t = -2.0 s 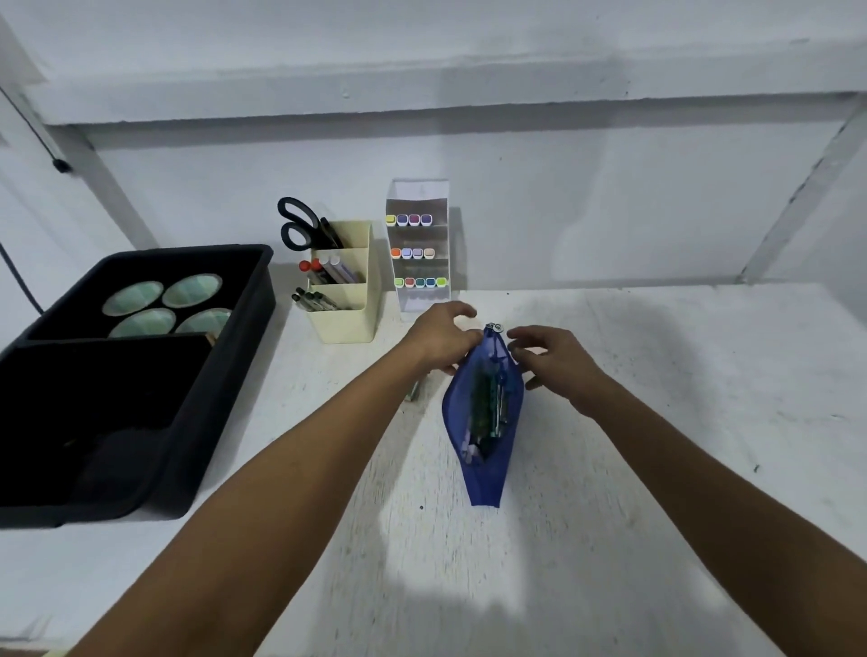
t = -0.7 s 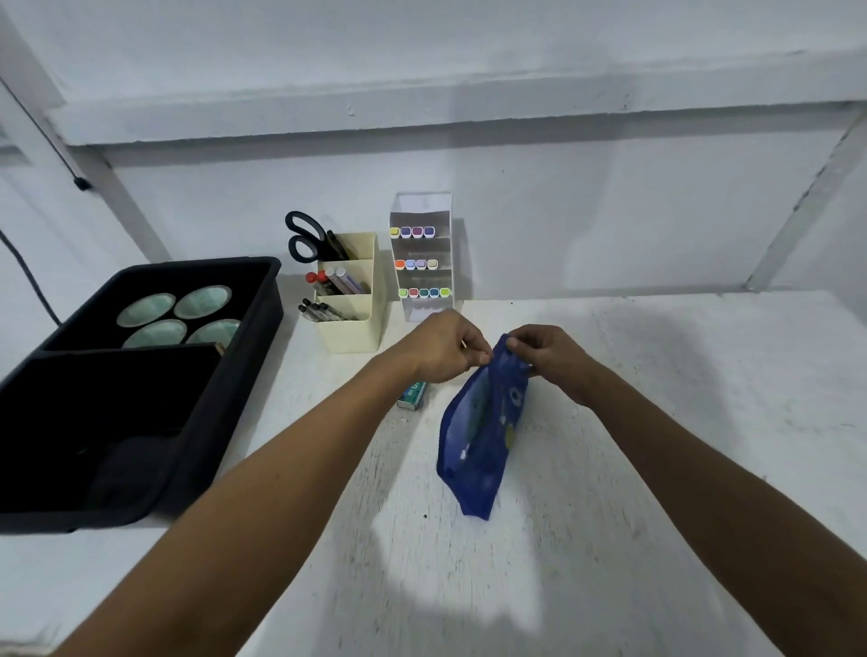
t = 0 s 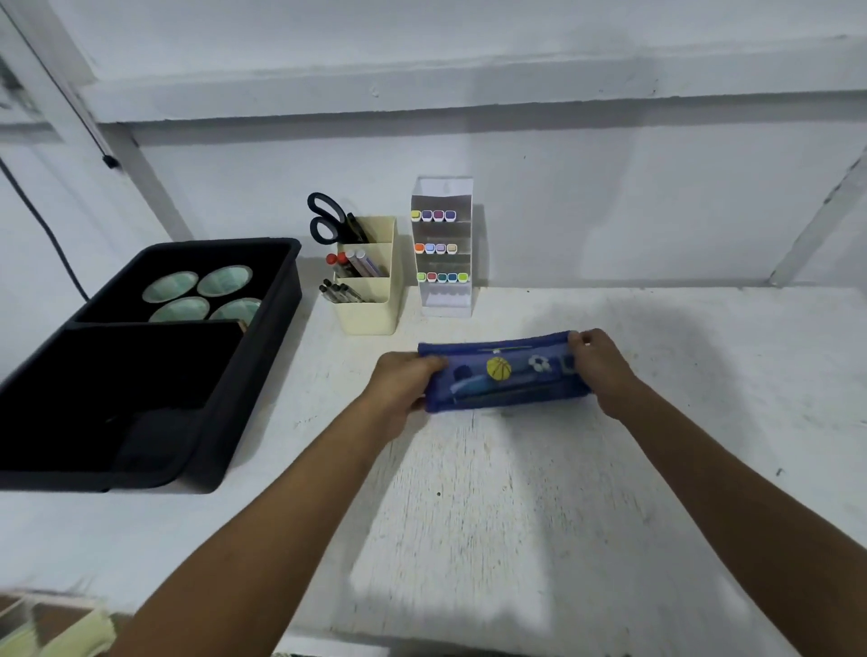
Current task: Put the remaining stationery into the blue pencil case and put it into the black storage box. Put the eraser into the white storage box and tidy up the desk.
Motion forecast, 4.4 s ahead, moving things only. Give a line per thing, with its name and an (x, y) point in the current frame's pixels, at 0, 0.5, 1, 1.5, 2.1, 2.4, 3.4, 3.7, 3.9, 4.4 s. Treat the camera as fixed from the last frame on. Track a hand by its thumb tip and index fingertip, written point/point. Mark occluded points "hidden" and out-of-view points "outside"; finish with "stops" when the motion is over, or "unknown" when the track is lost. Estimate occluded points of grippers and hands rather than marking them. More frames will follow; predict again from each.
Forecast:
blue pencil case: (504, 373) (384, 343) (141, 357) (149, 396) (154, 405) (154, 416) (144, 415) stops
blue-green eraser: (430, 376) (430, 376) (430, 376) (430, 376) (430, 376) (430, 376) (430, 376) (427, 373) (432, 380) (447, 382)
left hand: (445, 362)/(446, 363) (325, 337)/(332, 326) (85, 342)/(86, 347) (100, 407)/(82, 346) (121, 412)/(151, 383) (117, 424)/(149, 388) (368, 375)/(388, 326) (390, 402)/(396, 363) (397, 395)/(398, 359) (379, 403)/(376, 377)
right hand: (572, 332)/(568, 342) (434, 338)/(439, 316) (179, 359)/(199, 323) (182, 402)/(191, 364) (167, 414)/(168, 391) (171, 423)/(166, 400) (397, 378)/(402, 342) (405, 401)/(431, 353) (416, 396)/(433, 365) (433, 404)/(445, 365)

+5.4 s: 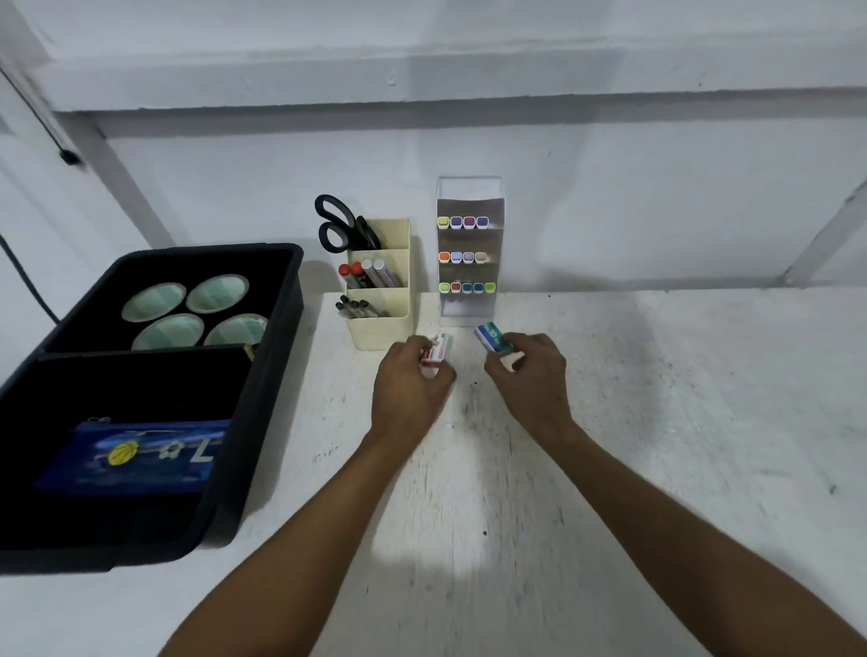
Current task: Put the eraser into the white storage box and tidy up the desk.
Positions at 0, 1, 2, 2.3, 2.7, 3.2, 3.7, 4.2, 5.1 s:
blue-green eraser: (494, 340) (475, 309) (469, 316) stops
white and red eraser: (436, 351) (457, 310) (439, 317) (439, 317) (439, 317) (439, 317) (439, 317) hidden hidden
cream pen organizer: (379, 284) (379, 284) (379, 284) (379, 284) (394, 288) (392, 301) stops
white marker storage box: (469, 252) (469, 252) (469, 252) (469, 252) (459, 255) (457, 273) stops
black storage box: (138, 396) (138, 396) (138, 396) (138, 396) (138, 396) (138, 396) (138, 396) (138, 396) (208, 407)
left hand: (447, 362)/(433, 347) (454, 312)/(461, 309) (423, 295)/(424, 306) (332, 255)/(321, 259) (356, 304)/(371, 282) (359, 318)/(376, 297) (372, 300)/(376, 310) (236, 303)/(240, 295) (70, 422)/(79, 417)
right hand: (489, 354)/(504, 332) (485, 314)/(476, 303) (500, 304)/(494, 300) (486, 274)/(506, 252) (485, 276)/(479, 246) (481, 291)/(479, 261) (479, 283)/(478, 259) (338, 339)/(342, 346) (298, 436)/(307, 407)

